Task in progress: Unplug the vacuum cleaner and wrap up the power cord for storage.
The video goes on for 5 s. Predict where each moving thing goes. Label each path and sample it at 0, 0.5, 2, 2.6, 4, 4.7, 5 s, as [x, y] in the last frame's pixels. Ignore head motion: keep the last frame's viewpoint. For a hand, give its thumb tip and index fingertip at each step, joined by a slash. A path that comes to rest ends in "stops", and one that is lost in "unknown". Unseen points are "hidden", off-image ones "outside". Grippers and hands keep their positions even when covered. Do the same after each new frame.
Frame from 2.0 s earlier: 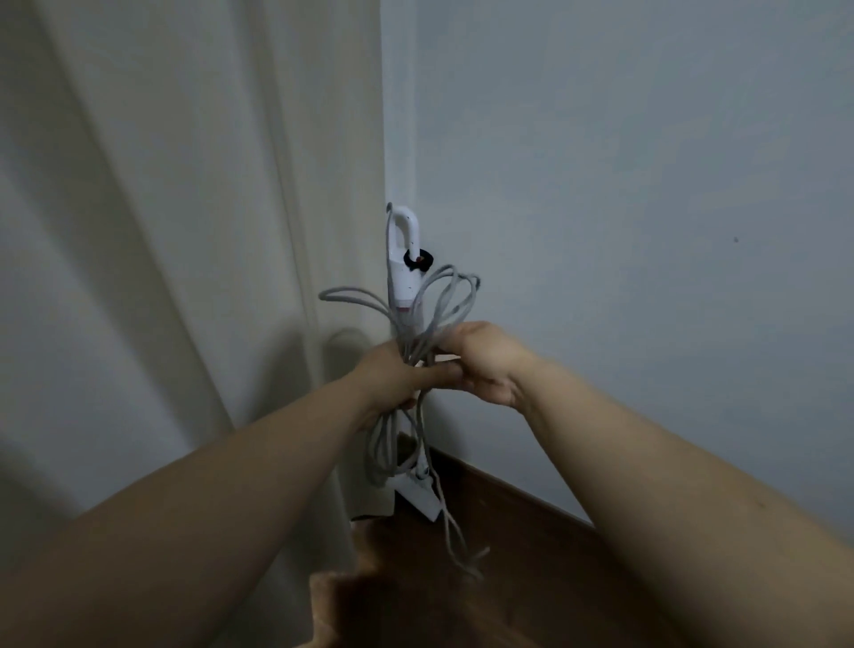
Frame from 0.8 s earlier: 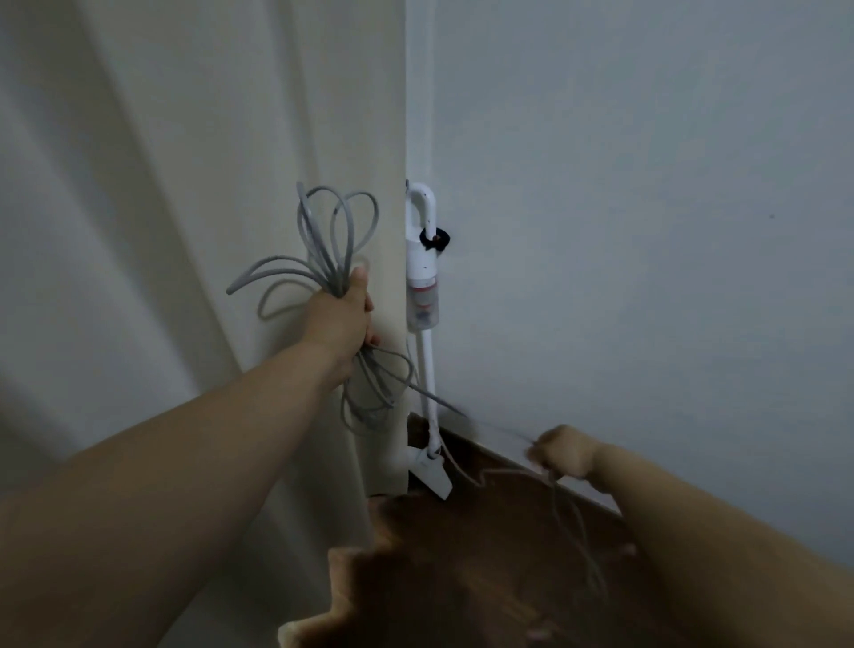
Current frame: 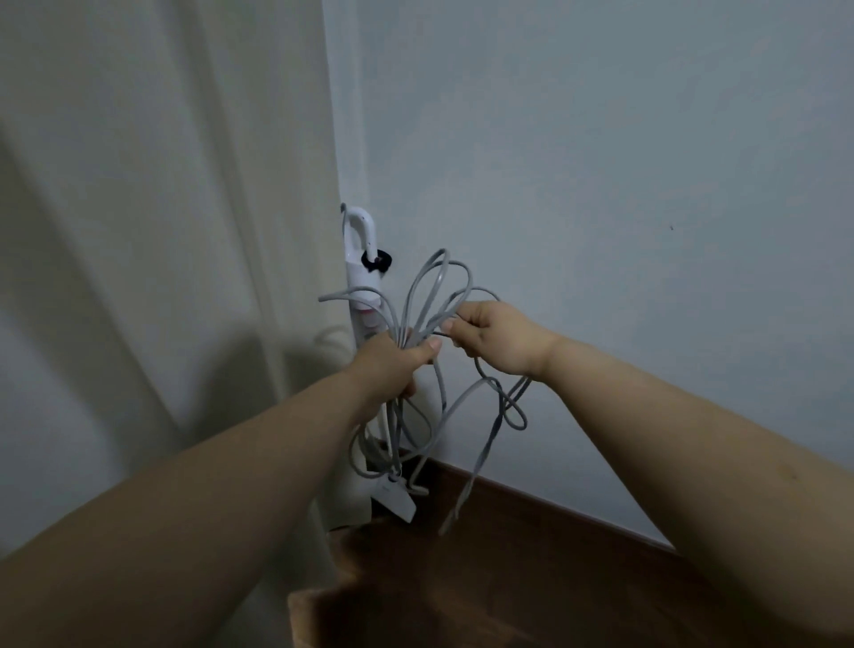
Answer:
grey power cord: [404, 350] [355, 339] [388, 337] [383, 336] [378, 331] [377, 352] [337, 361]
left hand: [437, 337]/[434, 352] [372, 319]/[376, 338] [406, 303]/[424, 332] [403, 317]/[415, 338] [381, 302]/[395, 330] [387, 312]/[394, 338] [345, 326]/[350, 349]
right hand: [438, 319]/[452, 341] [521, 330]/[521, 301] [436, 355]/[423, 331] [457, 310]/[449, 277] [476, 331]/[477, 305] [452, 416]/[429, 401] [463, 410]/[464, 415]

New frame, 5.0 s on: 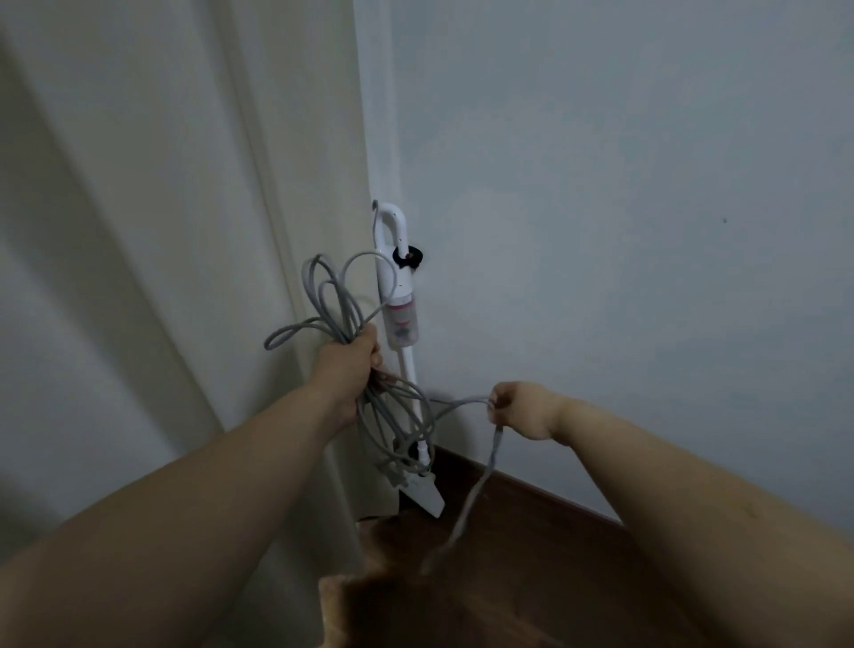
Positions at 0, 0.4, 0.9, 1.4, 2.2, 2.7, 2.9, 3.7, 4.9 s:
grey power cord: [363, 358] [391, 358] [412, 362] [373, 354] [368, 374] [393, 341] [380, 331] [438, 295] [426, 282]
left hand: [372, 323]/[376, 346] [407, 317]/[416, 342] [457, 330]/[446, 350] [399, 330]/[407, 348] [393, 351]/[393, 366] [418, 326]/[414, 350] [398, 308]/[403, 329] [464, 289]/[458, 288] [428, 257]/[439, 277]
right hand: [490, 411]/[490, 415] [463, 359]/[448, 363] [463, 404]/[452, 405] [462, 447]/[439, 407] [463, 357]/[455, 344] [501, 317]/[510, 305] [520, 282]/[522, 303] [463, 269]/[456, 285] [482, 251]/[470, 250]

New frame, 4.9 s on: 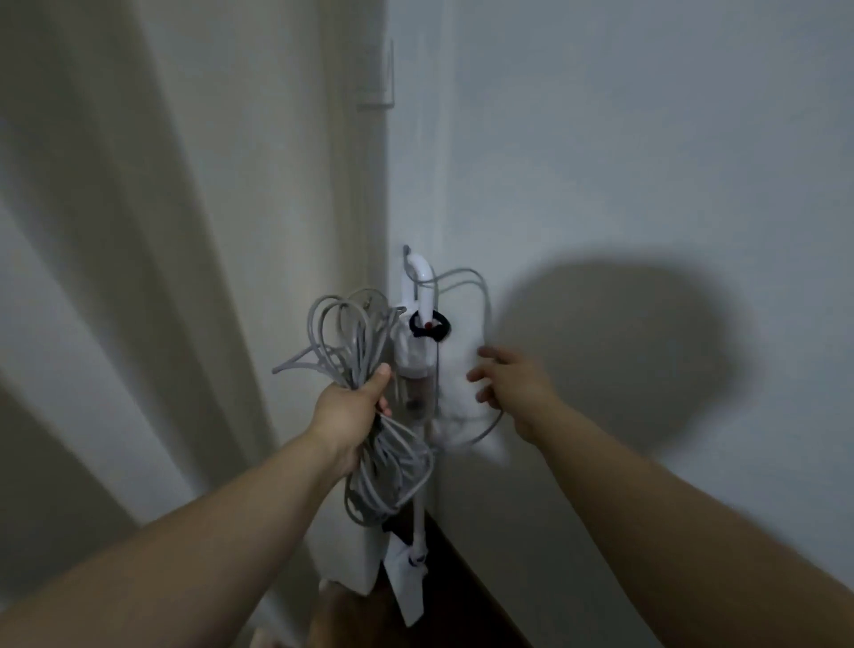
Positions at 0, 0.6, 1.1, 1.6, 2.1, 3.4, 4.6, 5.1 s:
grey power cord: [366, 401] [382, 392] [342, 362] [384, 310] [406, 320] [395, 335] [402, 316] [372, 302]
black velcro strap: [430, 327] [430, 327] [413, 321] [436, 333] [478, 325] [429, 308] [429, 289] [432, 293]
left hand: [386, 363]/[390, 398] [400, 361]/[406, 368] [381, 345]/[383, 335] [390, 285]/[397, 306] [431, 289]/[414, 304] [411, 320]/[413, 323] [417, 305]/[415, 304] [379, 300]/[380, 300]
right hand: [488, 369]/[477, 359] [451, 402]/[430, 403] [416, 323]/[396, 298] [433, 314]/[435, 323] [416, 322]/[415, 342] [422, 335]/[420, 333] [422, 303]/[424, 323] [463, 315]/[467, 329]

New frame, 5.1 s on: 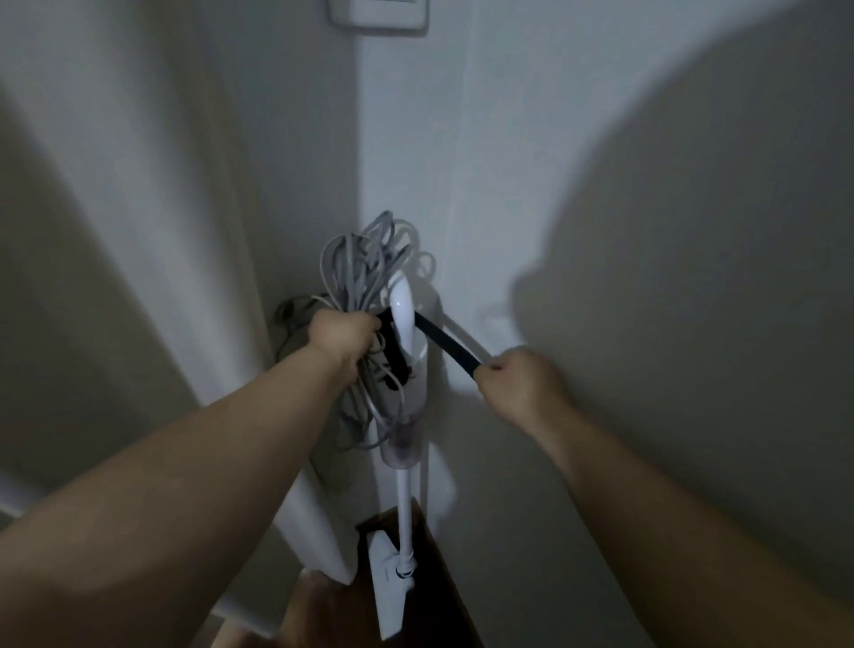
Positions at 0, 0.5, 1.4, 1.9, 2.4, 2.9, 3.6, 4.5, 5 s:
grey power cord: [363, 327] [353, 352] [331, 371] [359, 362] [375, 353] [399, 349] [396, 350] [380, 351] [384, 354]
black velcro strap: [440, 339] [413, 352] [381, 331] [383, 354] [396, 364] [401, 347] [402, 342] [391, 373] [400, 373]
left hand: [373, 326]/[373, 327] [372, 349]/[370, 341] [354, 358]/[352, 353] [369, 340]/[364, 347] [390, 311]/[392, 343] [397, 331]/[402, 352] [380, 340]/[416, 321] [378, 359]/[393, 351] [400, 347]/[378, 353]
right hand: [483, 371]/[487, 388] [457, 360]/[421, 345] [394, 364]/[376, 360] [381, 359]/[387, 374] [374, 385]/[377, 367] [386, 354]/[394, 351] [394, 346]/[397, 352] [411, 375]/[393, 368] [415, 367]/[391, 362]

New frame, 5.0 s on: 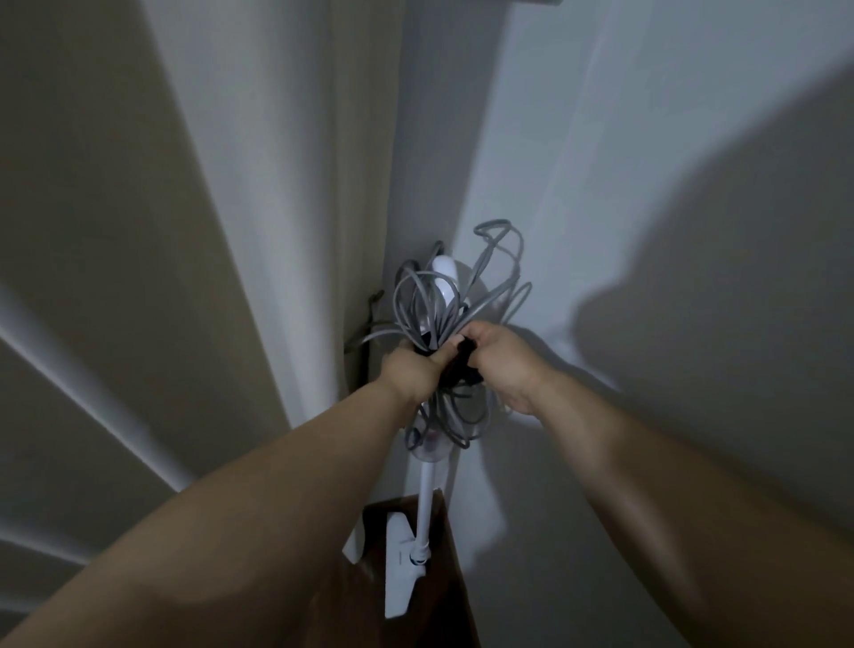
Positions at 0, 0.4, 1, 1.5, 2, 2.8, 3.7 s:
grey power cord: [443, 342] [448, 340] [447, 339] [443, 339] [436, 340] [447, 339] [476, 333]
black velcro strap: [458, 365] [462, 359] [469, 359] [442, 347] [433, 342] [448, 359] [474, 357]
left hand: [460, 338]/[437, 340] [463, 335]/[448, 329] [467, 329]/[445, 328] [434, 349]/[464, 340] [429, 361]/[434, 344] [440, 342]/[449, 338] [473, 337]/[476, 317]
right hand: [472, 362]/[449, 352] [477, 349]/[473, 336] [472, 368]/[464, 357] [447, 373]/[450, 345] [441, 356]/[451, 341] [450, 339]/[447, 348] [472, 332]/[463, 304]

